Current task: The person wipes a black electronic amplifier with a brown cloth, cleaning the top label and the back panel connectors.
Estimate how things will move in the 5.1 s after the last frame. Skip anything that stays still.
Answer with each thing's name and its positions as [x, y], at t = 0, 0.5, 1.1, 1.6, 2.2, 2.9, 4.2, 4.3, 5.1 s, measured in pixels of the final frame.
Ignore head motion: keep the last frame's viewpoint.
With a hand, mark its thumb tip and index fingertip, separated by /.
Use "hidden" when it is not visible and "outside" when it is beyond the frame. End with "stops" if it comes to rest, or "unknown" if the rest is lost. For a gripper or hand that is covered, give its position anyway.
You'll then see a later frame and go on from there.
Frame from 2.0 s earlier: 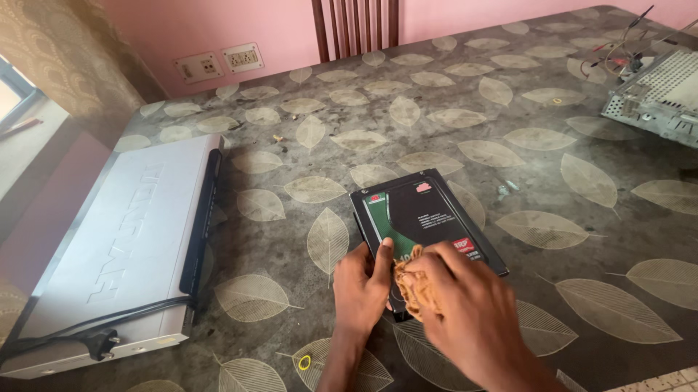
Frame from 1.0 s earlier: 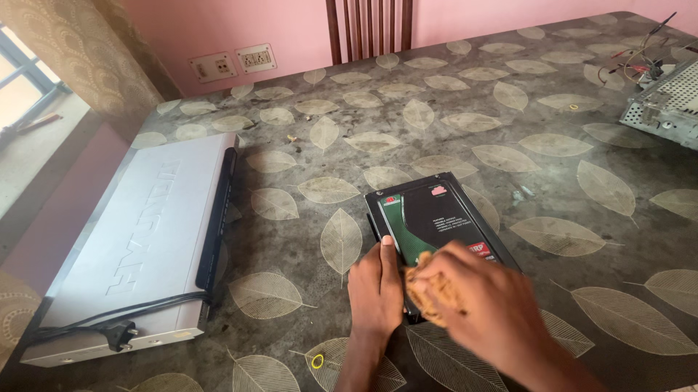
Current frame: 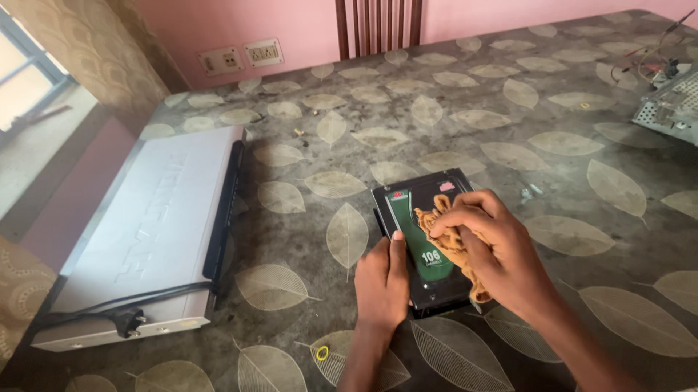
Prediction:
orange-brown cloth: [453, 242] [467, 268] [433, 266] [427, 277] [428, 287] [432, 272] [476, 222] [468, 240] [489, 242]
black amplifier with green label: [436, 241] [435, 241] [437, 243] [446, 242] [454, 246] [450, 238] [443, 238] stops
left hand: [396, 232]/[400, 263] [394, 233]/[401, 264] [392, 234]/[399, 261] [390, 237]/[398, 262] [381, 231]/[401, 260] [373, 229]/[398, 262] [405, 239]/[404, 268] [407, 240]/[405, 269] [393, 233]/[409, 261]
right hand: [461, 230]/[442, 229] [491, 294]/[448, 234] [422, 254]/[428, 236] [419, 299]/[421, 247] [414, 286]/[428, 270] [422, 276]/[441, 261] [468, 219]/[487, 207] [458, 239]/[479, 232] [475, 233]/[493, 225]

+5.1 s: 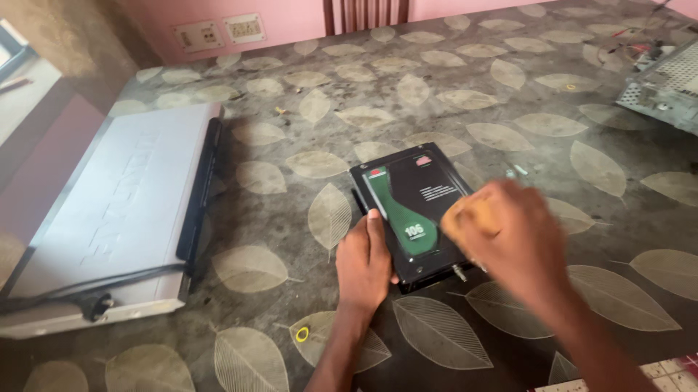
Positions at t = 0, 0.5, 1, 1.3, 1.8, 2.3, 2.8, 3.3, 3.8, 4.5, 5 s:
orange-brown cloth: [469, 221] [451, 202] [454, 201] [435, 188] [395, 202] [371, 190] [363, 217] [361, 185] [398, 248] [460, 231] [404, 168]
left hand: [374, 213]/[390, 241] [373, 212]/[389, 240] [362, 185]/[371, 211] [358, 184]/[373, 208] [361, 196]/[369, 217] [353, 200]/[374, 214] [322, 182]/[359, 212] [330, 181]/[368, 208] [351, 176]/[369, 211] [357, 177]/[361, 209] [356, 184]/[359, 208]
right hand: [455, 212]/[474, 205] [443, 196]/[459, 188] [445, 196]/[463, 190] [430, 183]/[446, 176] [391, 206]/[392, 191] [370, 187]/[375, 184] [367, 221]/[378, 206] [362, 183]/[370, 175] [393, 249]/[403, 233] [449, 233]/[465, 215] [404, 175]/[416, 159]

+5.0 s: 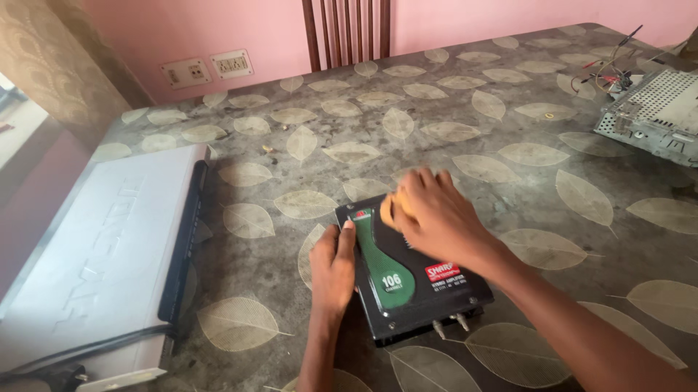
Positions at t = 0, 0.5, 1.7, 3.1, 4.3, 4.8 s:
orange-brown cloth: [397, 208] [347, 213] [369, 194] [394, 196] [354, 256] [371, 285]
black amplifier with green label: [410, 262] [412, 264] [412, 273] [423, 274] [416, 273] [425, 270]
left hand: [348, 227]/[352, 251] [343, 224]/[353, 242] [338, 208]/[345, 224] [331, 204]/[351, 230] [339, 207]/[347, 231] [331, 201]/[345, 231]
right hand: [397, 215]/[408, 198] [352, 217]/[365, 202] [371, 196]/[381, 181] [382, 202]/[396, 193] [363, 258]/[359, 250] [367, 290]/[362, 276]

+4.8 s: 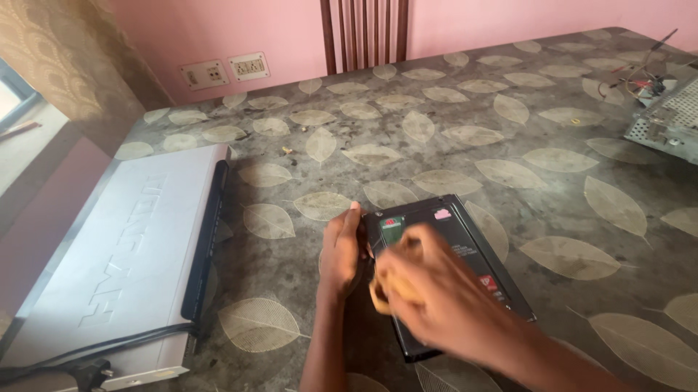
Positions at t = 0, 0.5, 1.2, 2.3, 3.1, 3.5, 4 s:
orange-brown cloth: [394, 289] [384, 262] [388, 286] [387, 306] [400, 324] [370, 244] [399, 236]
right hand: [390, 294]/[386, 279] [385, 274]/[382, 229] [381, 299]/[395, 275] [388, 320]/[389, 276] [389, 343]/[385, 302] [367, 257]/[373, 232] [398, 252]/[406, 233]

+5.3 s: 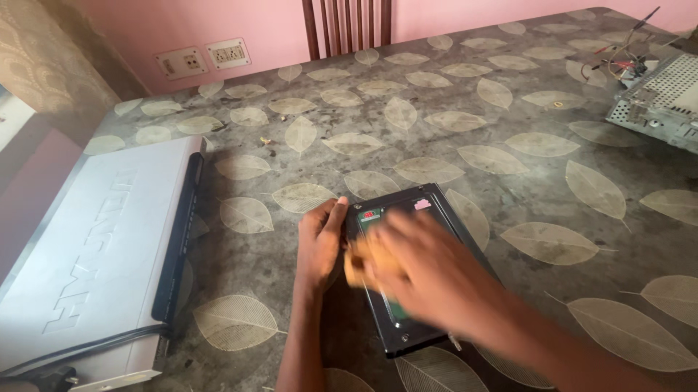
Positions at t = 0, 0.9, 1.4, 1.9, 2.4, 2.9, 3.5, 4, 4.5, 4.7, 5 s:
orange-brown cloth: [369, 261] [412, 205] [379, 194] [408, 196] [423, 204] [437, 256] [439, 227] [431, 237] [407, 244] [385, 197] [410, 255]
right hand: [373, 278]/[380, 250] [413, 213]/[427, 195] [378, 200]/[395, 182] [407, 200]/[423, 180] [419, 209]/[431, 191] [430, 267]/[438, 243] [430, 232]/[448, 206] [423, 245]/[438, 217] [405, 256]/[416, 221] [387, 204]/[402, 187] [405, 266]/[411, 234]

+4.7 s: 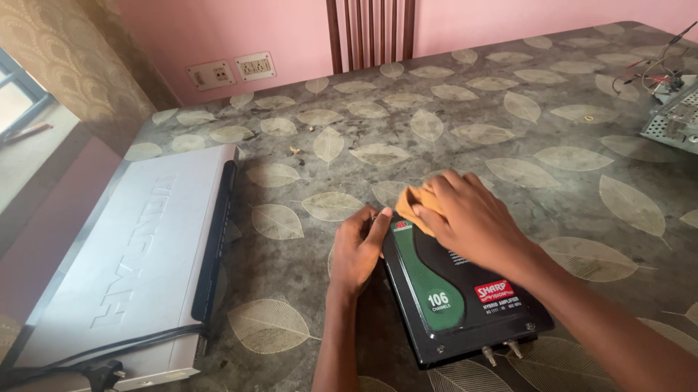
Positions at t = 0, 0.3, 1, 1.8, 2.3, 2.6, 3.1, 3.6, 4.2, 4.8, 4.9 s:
orange-brown cloth: [418, 206] [445, 265] [518, 318] [454, 284] [450, 276] [464, 327] [449, 340] [439, 332] [454, 318] [439, 300] [446, 252]
left hand: [388, 210]/[383, 234] [387, 209]/[384, 234] [382, 212]/[384, 229] [402, 250]/[401, 290] [395, 247]/[392, 288] [393, 248]/[388, 285] [390, 248]/[389, 285] [390, 248]/[388, 286] [388, 246]/[388, 284] [379, 244]/[394, 272] [379, 244]/[397, 271]
right hand: [420, 213]/[435, 197] [440, 275]/[445, 244] [508, 327]/[525, 294] [455, 294]/[470, 268] [449, 288]/[468, 266] [463, 332]/[479, 302] [450, 345]/[460, 311] [443, 343]/[458, 308] [453, 330]/[469, 292] [448, 310]/[445, 270] [453, 269]/[453, 233]

